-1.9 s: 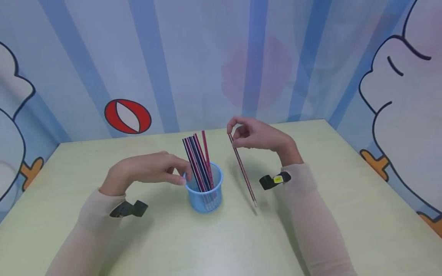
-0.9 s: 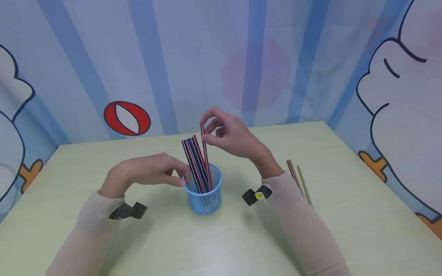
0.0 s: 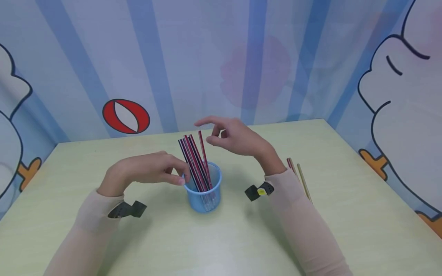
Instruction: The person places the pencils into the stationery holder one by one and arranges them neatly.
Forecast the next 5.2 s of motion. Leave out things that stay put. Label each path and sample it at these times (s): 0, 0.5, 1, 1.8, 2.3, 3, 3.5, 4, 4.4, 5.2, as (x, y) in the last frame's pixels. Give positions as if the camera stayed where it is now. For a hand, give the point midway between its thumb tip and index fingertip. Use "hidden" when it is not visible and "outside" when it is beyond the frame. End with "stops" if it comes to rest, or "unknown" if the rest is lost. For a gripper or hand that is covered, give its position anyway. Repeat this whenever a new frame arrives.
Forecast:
red striped pencil: (290, 166) (290, 166) (290, 166) (290, 166) (288, 184) (257, 170) (239, 152) (218, 142) (205, 163) (201, 162)
right hand: (203, 134) (244, 121) (269, 138) (278, 158) (269, 160) (244, 139) (237, 120) (226, 111) (202, 135) (212, 128)

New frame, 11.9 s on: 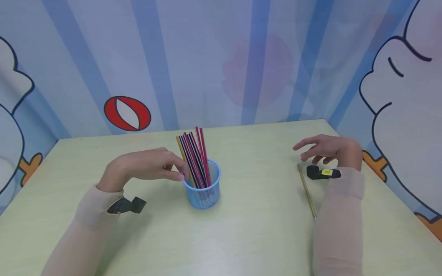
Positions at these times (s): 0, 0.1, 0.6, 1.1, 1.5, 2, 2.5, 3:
yellow pencil: (307, 192) (307, 192) (292, 195) (268, 188) (243, 169) (221, 137) (199, 165) (189, 165)
right hand: (290, 153) (291, 157) (277, 164) (249, 153) (242, 131) (239, 103) (197, 136) (186, 141)

